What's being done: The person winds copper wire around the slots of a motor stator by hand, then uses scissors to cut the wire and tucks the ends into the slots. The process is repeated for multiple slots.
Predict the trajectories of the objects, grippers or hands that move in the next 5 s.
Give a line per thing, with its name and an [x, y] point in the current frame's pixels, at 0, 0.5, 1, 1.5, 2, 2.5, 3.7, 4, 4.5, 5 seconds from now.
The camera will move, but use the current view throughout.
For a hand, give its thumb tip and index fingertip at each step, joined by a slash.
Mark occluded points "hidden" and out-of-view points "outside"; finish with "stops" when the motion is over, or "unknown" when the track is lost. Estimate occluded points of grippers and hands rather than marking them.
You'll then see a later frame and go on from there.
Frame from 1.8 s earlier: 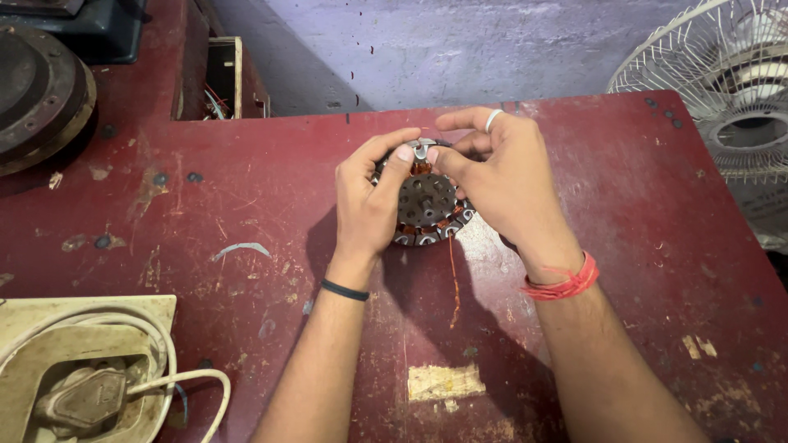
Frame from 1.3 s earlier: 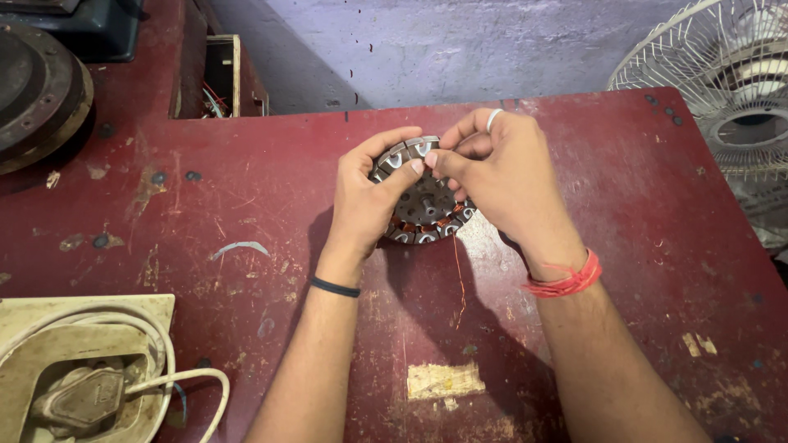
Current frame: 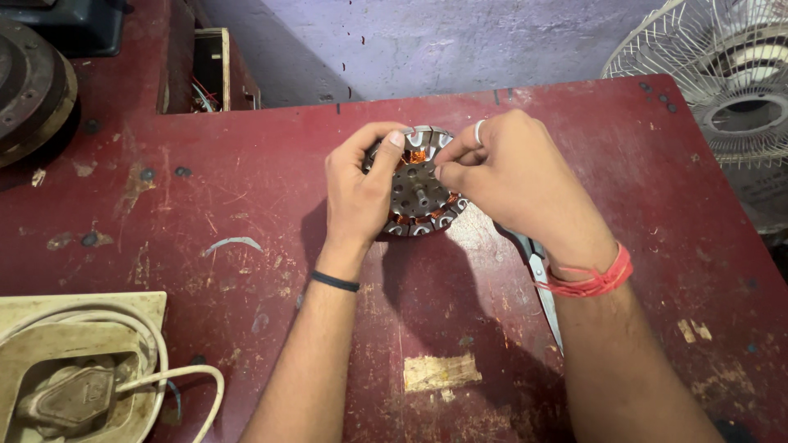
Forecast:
thin copper wire: [436, 171] [456, 199] [424, 201] [388, 254] [395, 247] [394, 249] [436, 213] [426, 129] [410, 140] [421, 178]
left hand: [396, 136]/[405, 136] [394, 142]/[414, 142] [419, 164]/[414, 155] [407, 160]/[410, 137] [411, 159]/[403, 135] [414, 157]/[405, 133] [391, 174]/[424, 164] [391, 155]/[398, 127] [394, 152]/[412, 114] [402, 141]/[403, 122]
right hand: [452, 172]/[447, 164] [473, 195]/[485, 203] [464, 229]/[434, 233] [431, 167]/[424, 152] [425, 159]/[428, 120] [425, 151]/[443, 110] [454, 213]/[444, 223] [440, 118]/[439, 125] [430, 130]/[439, 121] [435, 181]/[443, 184]

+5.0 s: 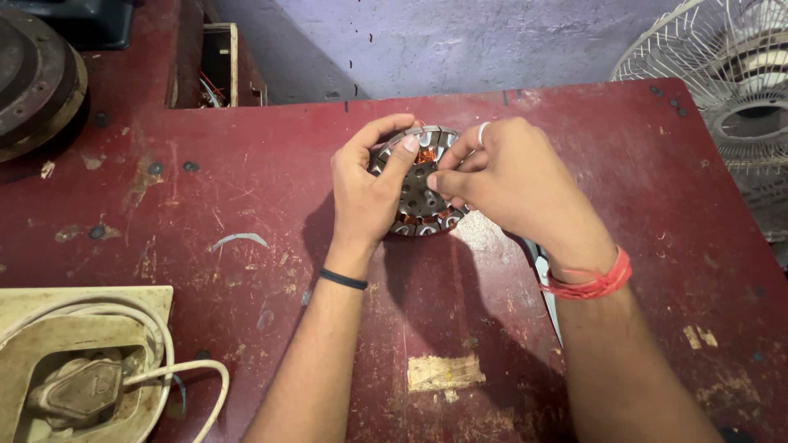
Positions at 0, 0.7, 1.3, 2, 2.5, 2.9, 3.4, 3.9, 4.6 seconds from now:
round motor stator with copper coils: [420, 182] [424, 183] [423, 184] [425, 186] [450, 187] stops
thin copper wire: [428, 177] [454, 186] [436, 196] [445, 189] [440, 196] [472, 169] [473, 163] [481, 155] [475, 144]
left hand: [410, 139]/[412, 120] [414, 153]/[422, 152] [431, 161]/[418, 129] [429, 166]/[418, 141] [391, 126]/[382, 128] [467, 179]/[462, 177] [457, 171]/[460, 177] [445, 151]/[430, 152] [459, 154]/[459, 149]
right hand: [442, 181]/[450, 183] [469, 184]/[465, 184] [456, 234]/[438, 233] [462, 212]/[456, 213] [468, 218]/[443, 211] [484, 154]/[482, 140] [486, 150]/[499, 130] [504, 153]/[531, 117] [492, 139]/[527, 116]

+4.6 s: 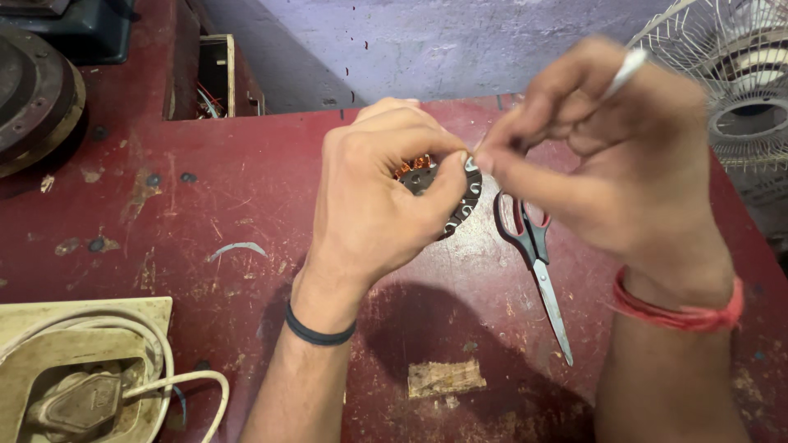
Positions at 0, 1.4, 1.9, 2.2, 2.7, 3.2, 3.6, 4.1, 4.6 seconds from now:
scissors with black and red handles: [538, 262] [538, 262] [538, 262] [540, 262] [536, 209] [571, 46] [425, 120] [439, 119] [510, 119]
thin copper wire: [474, 150] [482, 140] [475, 132] [463, 94] [452, 91] [430, 72] [432, 60] [456, 61] [437, 64]
left hand: [459, 160]/[458, 154] [470, 146]/[469, 140] [460, 136]/[461, 132] [444, 123]/[447, 115] [438, 119]/[452, 118] [416, 111]/[426, 111] [417, 102]/[435, 90] [435, 102]/[453, 89] [422, 101]/[435, 110]
right hand: [490, 145]/[525, 122] [513, 150]/[507, 113] [578, 76]/[567, 73] [523, 211]/[525, 177] [570, 132]/[567, 133] [680, 67]/[690, 35] [491, 143]/[487, 102] [471, 165]/[456, 58] [490, 239]/[468, 132]

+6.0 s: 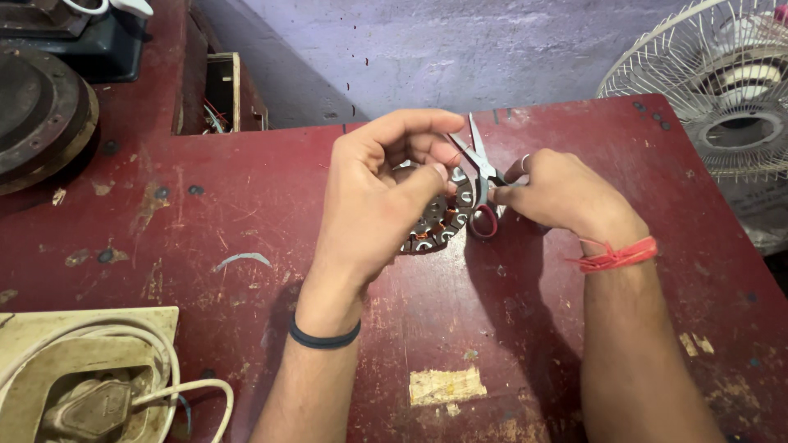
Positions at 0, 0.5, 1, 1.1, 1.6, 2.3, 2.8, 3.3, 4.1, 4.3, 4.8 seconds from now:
scissors with black and red handles: [484, 172] [482, 191] stops
thin copper wire: [446, 178] [459, 151] [469, 150] [469, 149] [471, 149] [465, 132] [462, 143] [466, 137] [458, 135] [464, 139] [460, 148]
left hand: [440, 168]/[459, 124] [453, 154]/[455, 139] [458, 154]/[461, 141] [454, 151]/[460, 138] [461, 150]/[462, 143] [454, 143]/[458, 136] [457, 149]/[456, 144] [454, 146]/[452, 145] [455, 135]/[455, 132] [458, 140]/[454, 133] [454, 149]/[412, 137]
right hand: [501, 198]/[517, 188] [465, 171]/[468, 131] [501, 158]/[491, 132] [504, 159]/[505, 126] [485, 148]/[479, 128] [491, 121]/[477, 116] [475, 140]/[470, 132] [481, 140]/[482, 125] [473, 132]/[479, 122] [481, 129]/[475, 127] [468, 149]/[464, 141]

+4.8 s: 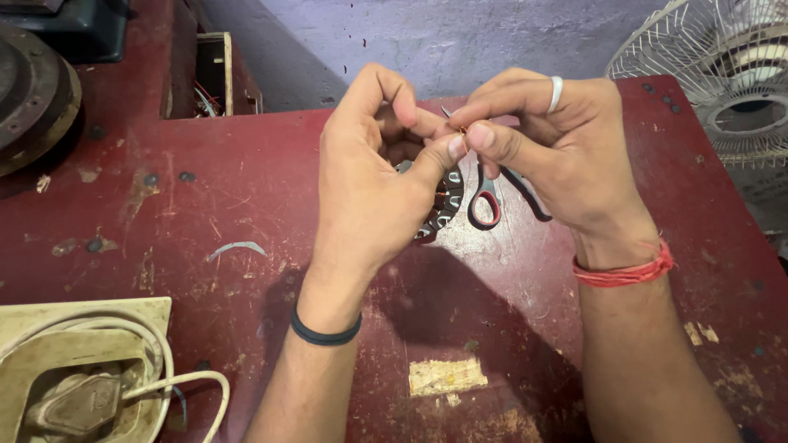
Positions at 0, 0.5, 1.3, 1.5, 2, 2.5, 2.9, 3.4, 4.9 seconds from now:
round motor stator with copper coils: [440, 199] [440, 199] [440, 199] [440, 199] [440, 199] [440, 199] [440, 199] [414, 190] [426, 187]
thin copper wire: [464, 132] [468, 138] [467, 141] [468, 144] [472, 135] [483, 146] [488, 148] hidden [476, 249]
left hand: [458, 133]/[414, 119] [461, 140]/[424, 126] [463, 142]/[431, 129] [461, 141]/[438, 130] [456, 143]/[457, 119] [470, 141]/[468, 139] [461, 148]/[462, 141] [383, 146]/[393, 131] [400, 162]/[430, 115]
right hand: [473, 132]/[468, 124] [474, 137]/[472, 137] [478, 131]/[472, 137] [468, 121]/[464, 130] [485, 132]/[476, 110] [497, 140]/[495, 118] [503, 156]/[495, 131] [505, 207]/[494, 196] [461, 142]/[463, 130]

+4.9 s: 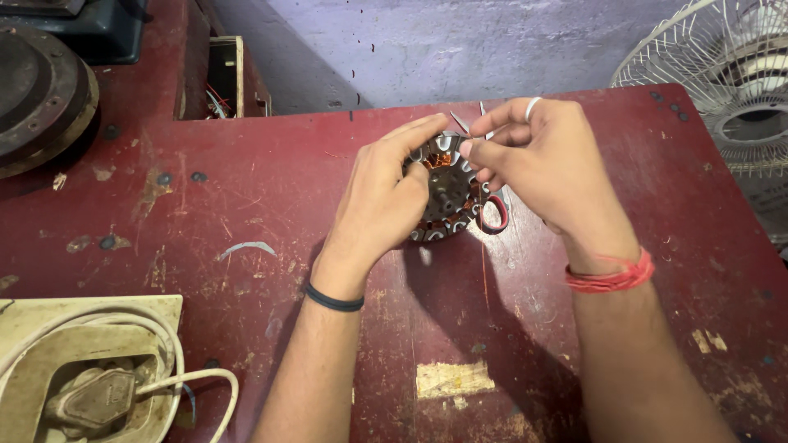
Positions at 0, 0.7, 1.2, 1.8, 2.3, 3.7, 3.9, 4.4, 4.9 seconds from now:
round motor stator with copper coils: [435, 190] [431, 191] [429, 190] [432, 190] [432, 192] [432, 172] [439, 175] stops
thin copper wire: [483, 252] [479, 252] [450, 169] [450, 196] [448, 198] [451, 231] [449, 253] [434, 213] [443, 219]
left hand: [409, 165]/[440, 119] [423, 158]/[422, 135] [418, 168]/[419, 149] [430, 171]/[425, 132] [427, 172]/[424, 134] [412, 164]/[399, 130] [416, 165]/[405, 133] [410, 172]/[407, 132] [426, 202]/[451, 165]
right hand: [470, 145]/[472, 134] [474, 150]/[468, 145] [462, 169]/[454, 168] [477, 220]/[471, 228] [483, 233]/[464, 229] [441, 190]/[443, 201] [441, 192]/[437, 203] [457, 196]/[449, 203] [457, 219]/[451, 225]

